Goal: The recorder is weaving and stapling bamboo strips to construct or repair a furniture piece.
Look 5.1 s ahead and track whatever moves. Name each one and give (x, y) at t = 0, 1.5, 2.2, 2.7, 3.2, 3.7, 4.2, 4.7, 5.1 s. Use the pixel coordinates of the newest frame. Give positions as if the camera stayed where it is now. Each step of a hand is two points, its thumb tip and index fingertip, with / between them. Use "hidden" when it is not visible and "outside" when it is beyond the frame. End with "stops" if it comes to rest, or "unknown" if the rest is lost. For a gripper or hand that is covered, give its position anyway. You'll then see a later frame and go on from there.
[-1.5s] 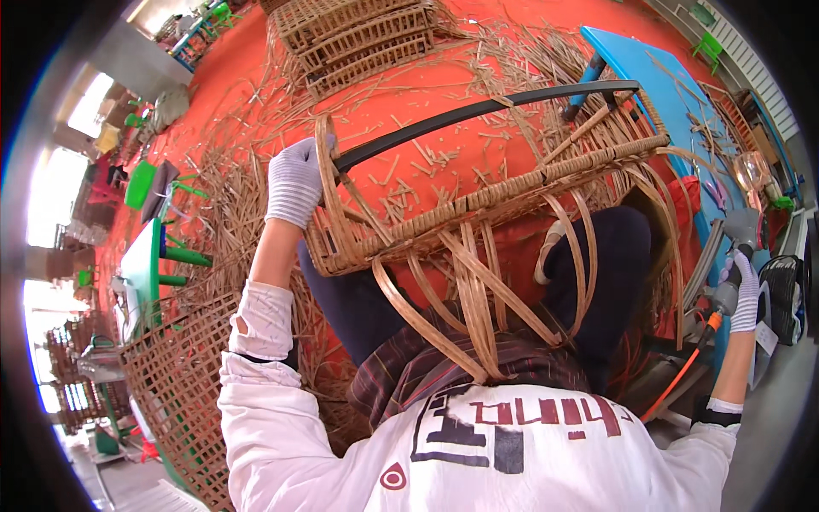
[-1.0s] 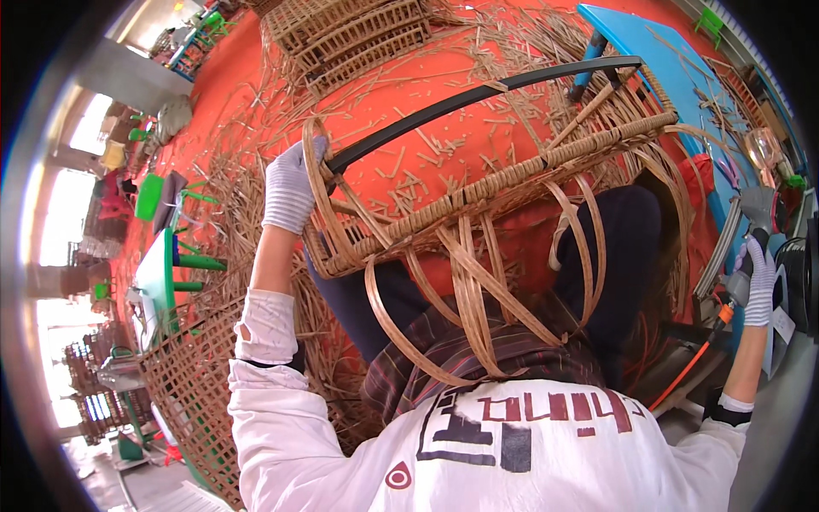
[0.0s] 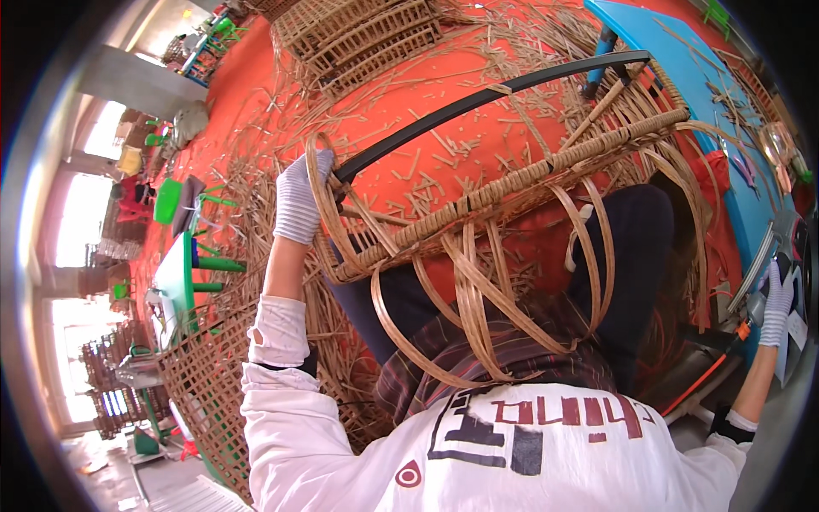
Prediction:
woven bamboo basket frame with black rim: (499, 192) (513, 162) (490, 190) (482, 201) (474, 198) (467, 197) (466, 205) (466, 201) (474, 202)
pneumatic staple gun with orange hose: (777, 262) (796, 265) (766, 221) (765, 233) stops
left hand: (326, 154)/(334, 167) (305, 171)/(301, 180) (305, 179)/(304, 189) (335, 172)/(329, 169) (341, 155)/(344, 158) (346, 148)/(346, 153) (345, 153)/(348, 155) (338, 151)/(343, 155) (343, 176)/(340, 167)
right hand: (773, 263)/(773, 265) (786, 271)/(781, 257) (757, 208)/(765, 212) (571, 118)/(557, 102) (360, 190)/(360, 174) (364, 182)/(366, 169) (363, 168)/(368, 161) (377, 186)/(357, 185) (380, 188)/(369, 189)

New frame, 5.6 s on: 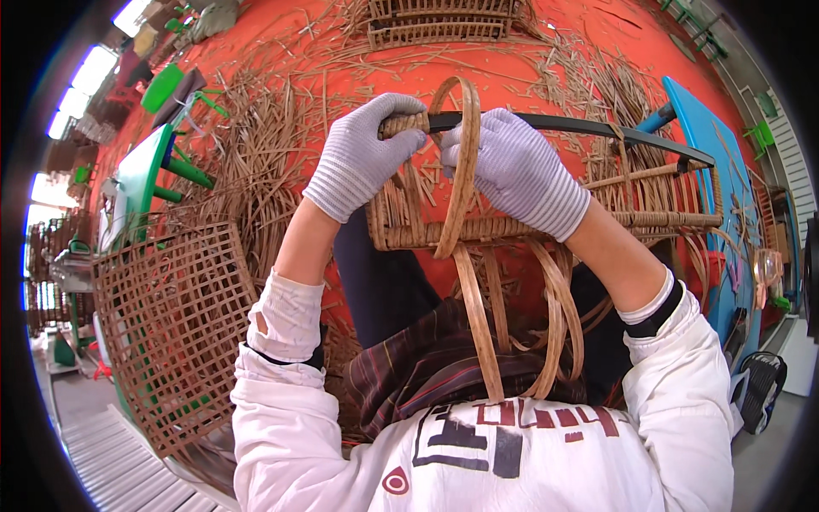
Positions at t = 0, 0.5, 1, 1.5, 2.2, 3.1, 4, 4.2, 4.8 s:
woven bamboo basket frame with black rim: (540, 215) (541, 215) (544, 214) (558, 217) (570, 215) (549, 192) (531, 181) (559, 211) (554, 210)
red-handled scissors: (715, 262) (715, 262) (715, 262) (715, 262) (715, 262) (715, 262) (695, 249) (691, 265) (723, 206)
left hand: (416, 135)/(414, 111) (416, 134)/(414, 109) (418, 130)/(415, 107) (442, 159)/(442, 148) (405, 126)/(398, 129) (375, 84)/(373, 89) (308, 96)/(314, 97) (396, 81)/(397, 90) (407, 79)/(400, 102)
right hand: (463, 169)/(448, 157) (461, 167)/(449, 161) (478, 174)/(471, 161) (505, 190)/(503, 174) (527, 208)/(525, 186) (667, 233)/(675, 226) (709, 242)/(711, 239) (715, 255)/(718, 253) (737, 177)/(727, 167)

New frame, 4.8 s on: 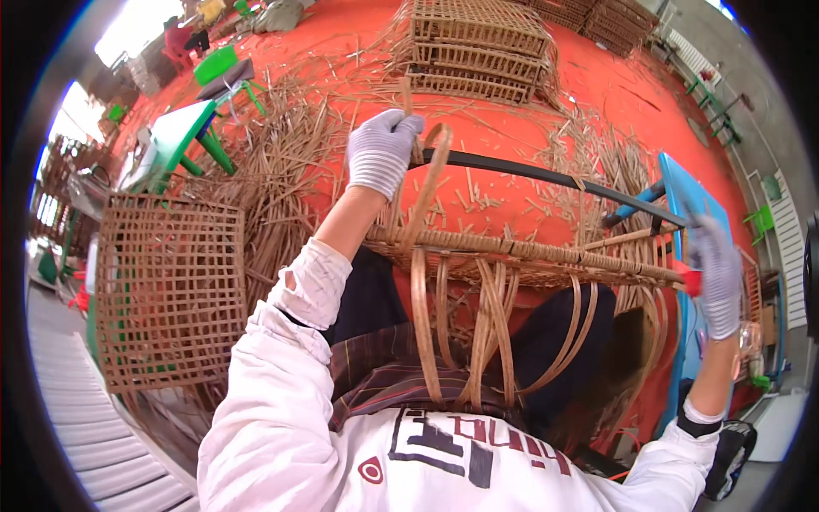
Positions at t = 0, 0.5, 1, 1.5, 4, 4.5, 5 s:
woven bamboo basket frame with black rim: (518, 246) (514, 248) (520, 233) (523, 232) (513, 222) (515, 222) (516, 230)
red-handled scissors: (688, 262) (517, 200) (514, 185) (510, 184) (683, 323) stops
left hand: (420, 117)/(412, 134) (434, 115)/(427, 134) (436, 104)/(428, 121) (433, 103)/(428, 121) (431, 97)/(432, 105) (433, 99)/(436, 112) (434, 106)/(433, 118)
right hand: (703, 233)/(695, 225) (509, 193)/(508, 195) (501, 184)/(502, 184) (499, 181)/(496, 184) (544, 216)/(538, 204) (403, 180)/(414, 185) (418, 171)/(427, 173)

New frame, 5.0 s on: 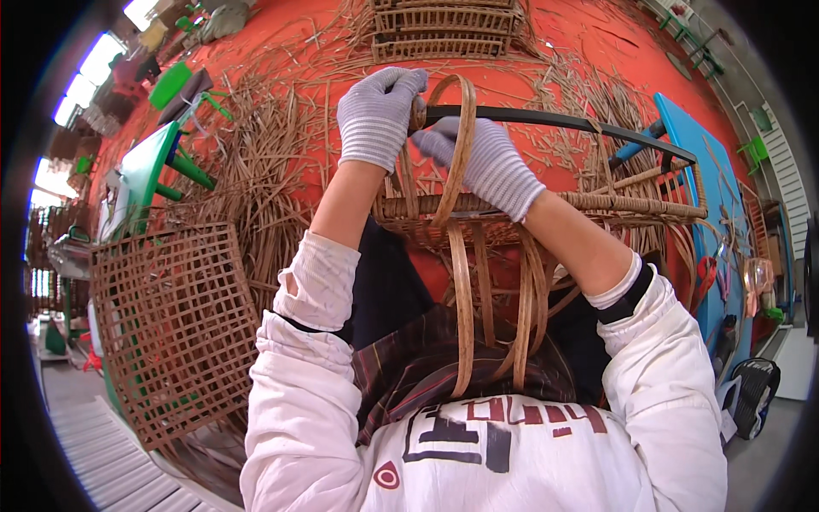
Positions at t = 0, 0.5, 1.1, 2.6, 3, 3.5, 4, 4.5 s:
woven bamboo basket frame with black rim: (537, 198) (542, 199) (537, 209) (534, 217) (534, 218) (534, 220) (532, 224) (533, 234)
left hand: (421, 75)/(422, 88) (430, 74)/(419, 80) (413, 105)/(414, 89) (415, 138)/(418, 114) (419, 141)/(418, 117) (424, 142)/(420, 115) (428, 147)/(422, 121) (429, 157)/(425, 132)
right hand: (418, 151)/(427, 150) (407, 116)/(427, 111) (429, 152)/(434, 137) (424, 183)/(427, 171) (428, 178)/(430, 169) (431, 174)/(434, 156) (437, 203)/(435, 187) (468, 175)/(459, 161)

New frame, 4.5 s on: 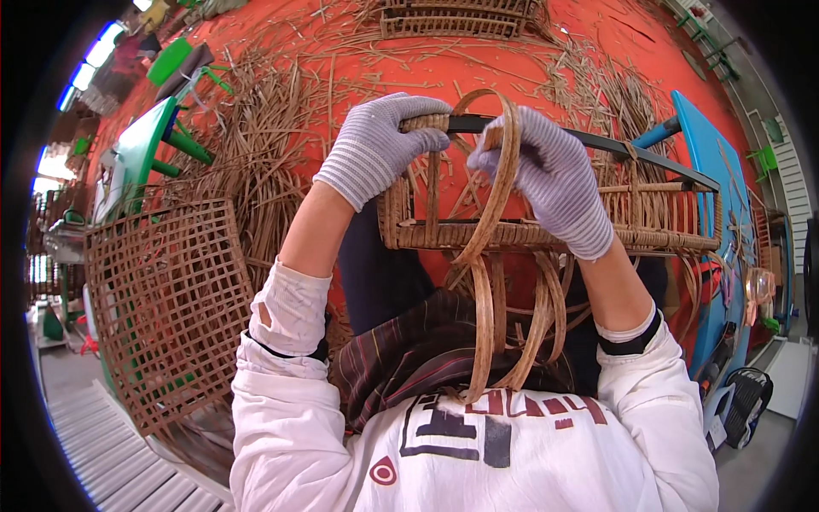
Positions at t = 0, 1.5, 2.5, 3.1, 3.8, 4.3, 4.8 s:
left hand: (442, 138)/(438, 111) (450, 125)/(441, 114) (462, 131)/(442, 112) (461, 126)/(440, 117) (455, 121)/(441, 120) (456, 114)/(438, 121) (459, 108)/(448, 110)
right hand: (485, 161)/(476, 146) (471, 109)/(471, 96) (462, 93)/(475, 91) (495, 118)/(500, 114) (486, 137)/(491, 130) (486, 137)/(485, 126) (477, 150)/(469, 128)

